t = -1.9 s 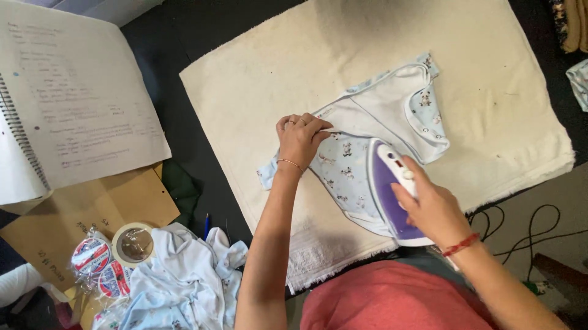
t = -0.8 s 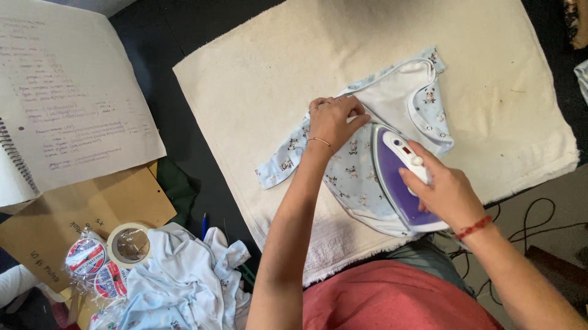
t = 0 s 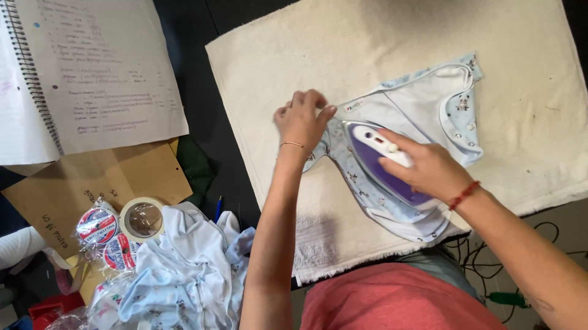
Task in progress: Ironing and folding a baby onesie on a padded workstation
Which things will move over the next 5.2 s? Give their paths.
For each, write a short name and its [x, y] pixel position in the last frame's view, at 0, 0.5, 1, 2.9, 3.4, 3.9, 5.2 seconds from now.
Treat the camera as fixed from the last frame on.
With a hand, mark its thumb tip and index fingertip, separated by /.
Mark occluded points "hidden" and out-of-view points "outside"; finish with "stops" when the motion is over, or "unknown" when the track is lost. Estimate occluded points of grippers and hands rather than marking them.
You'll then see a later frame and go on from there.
purple and white iron: [390, 163] [402, 194] [369, 173] [274, 188] [447, 182] [540, 49] [528, 94]
light blue printed baby onesie: [400, 147] [395, 144] [391, 146] [395, 153] [395, 153] [395, 153] [384, 165]
left hand: [337, 112]/[323, 111] [317, 138]/[303, 136] [282, 159]/[266, 163] unknown
right hand: [385, 166]/[379, 132] [403, 202]/[393, 166] [366, 177]/[359, 143] [262, 193]/[260, 159] [455, 191]/[456, 140] [552, 74]/[548, 64] [471, 161]/[468, 160]

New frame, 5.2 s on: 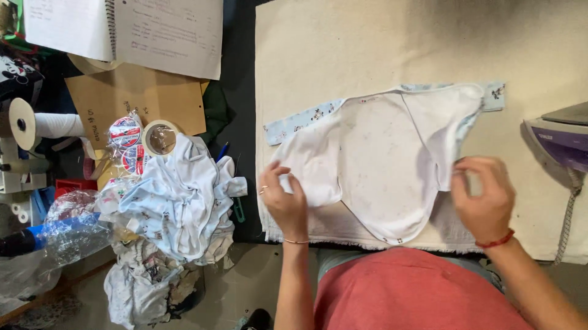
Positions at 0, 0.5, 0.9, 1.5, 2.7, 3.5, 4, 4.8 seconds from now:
light blue printed baby onesie: [379, 158] [369, 157] [368, 158] [364, 156] [360, 153] [363, 150] stops
left hand: [291, 175]/[290, 170] [356, 178]/[345, 170] [331, 157]/[332, 152] [329, 158]/[324, 147] [369, 200]/[365, 198] [382, 231]/[375, 229] [387, 240]/[379, 228] [377, 215]/[374, 213]
right hand: [453, 173]/[450, 170] [381, 146]/[368, 147] [355, 161]/[354, 156] [335, 148]/[337, 145] [419, 197]/[412, 189] [398, 240]/[394, 229] [397, 235]/[397, 229] [394, 216]/[396, 215]

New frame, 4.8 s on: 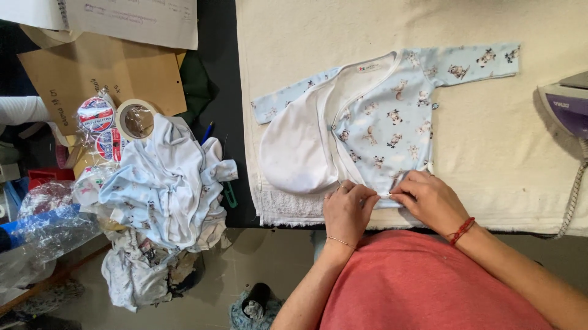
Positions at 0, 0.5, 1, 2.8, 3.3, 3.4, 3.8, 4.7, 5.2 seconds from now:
light blue printed baby onesie: [363, 126] [362, 123] [358, 123] [394, 116] [394, 116] [394, 116] [380, 120] [361, 127] [359, 128]

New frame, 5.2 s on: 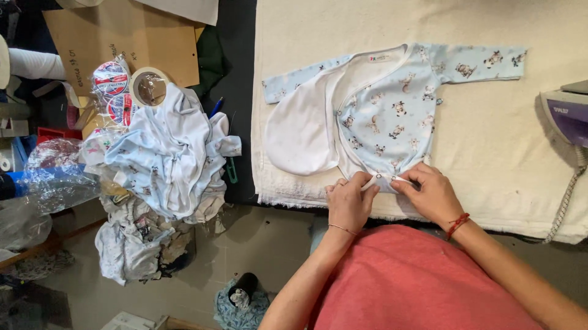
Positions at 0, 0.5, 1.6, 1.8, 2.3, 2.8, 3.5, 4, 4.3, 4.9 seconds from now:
light blue printed baby onesie: [367, 117] [367, 118] [364, 116] [364, 116] [366, 112] [363, 114] [388, 104] stops
left hand: [377, 190]/[371, 181] [373, 175]/[359, 177] [333, 161]/[327, 167] [337, 152]/[334, 144] [380, 148]/[370, 122] [363, 151]/[357, 140] [406, 168]/[409, 152] [413, 109]/[421, 103] [414, 108]/[421, 103] [436, 97]/[431, 91]
right hand: [394, 184]/[401, 187] [408, 178]/[418, 173] [342, 137]/[339, 98] [347, 133]/[341, 98] [393, 121]/[401, 84] [385, 121]/[382, 101] [459, 84]/[422, 98] [453, 102]/[455, 95] [441, 98]/[446, 94] [442, 100]/[442, 90]

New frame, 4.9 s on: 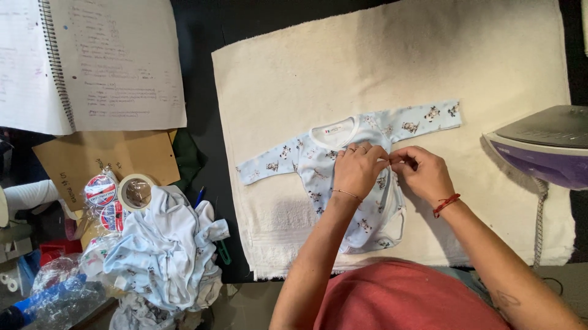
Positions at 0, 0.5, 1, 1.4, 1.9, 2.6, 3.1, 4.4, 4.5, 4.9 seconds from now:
light blue printed baby onesie: [349, 180] [349, 179] [347, 179] [348, 178] [352, 185] [347, 232] [335, 230] [341, 207] [343, 206] [333, 209]
left hand: [387, 163]/[383, 158] [392, 160]/[383, 157] [380, 151]/[383, 151] [384, 145]/[385, 143] [292, 155]/[275, 149] [223, 297]/[231, 304] [306, 291]/[320, 303] [318, 185]/[296, 174] [320, 184]/[304, 174] [303, 187]/[291, 167]
right hand: [393, 165]/[391, 158] [395, 164]/[396, 153] [403, 159]/[404, 151] [401, 155]/[406, 148] [420, 117]/[425, 119] [533, 252]/[521, 243] [467, 262]/[440, 271] [350, 180]/[365, 160] [352, 180]/[365, 169] [358, 175]/[363, 157]

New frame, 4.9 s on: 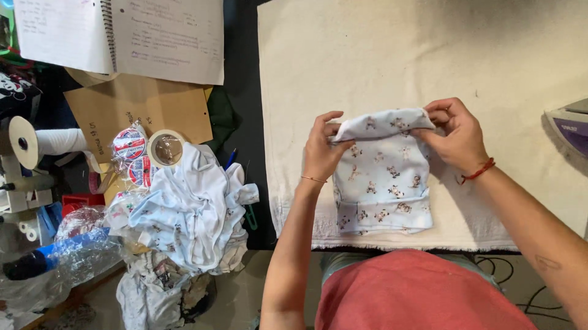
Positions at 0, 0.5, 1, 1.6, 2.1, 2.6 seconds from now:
light blue printed baby onesie: [383, 170] [378, 187] [379, 191] [376, 192] [380, 175] [385, 165]
left hand: [352, 145]/[342, 121] [330, 174]/[359, 163] [330, 172]/[353, 162] [325, 204]/[352, 193] [340, 190]/[342, 185] [341, 149]/[333, 143]
right hand: [415, 134]/[423, 114] [419, 176]/[397, 166] [407, 187]/[392, 179] [428, 205]/[400, 195] [440, 184]/[427, 181] [423, 153]/[438, 146]

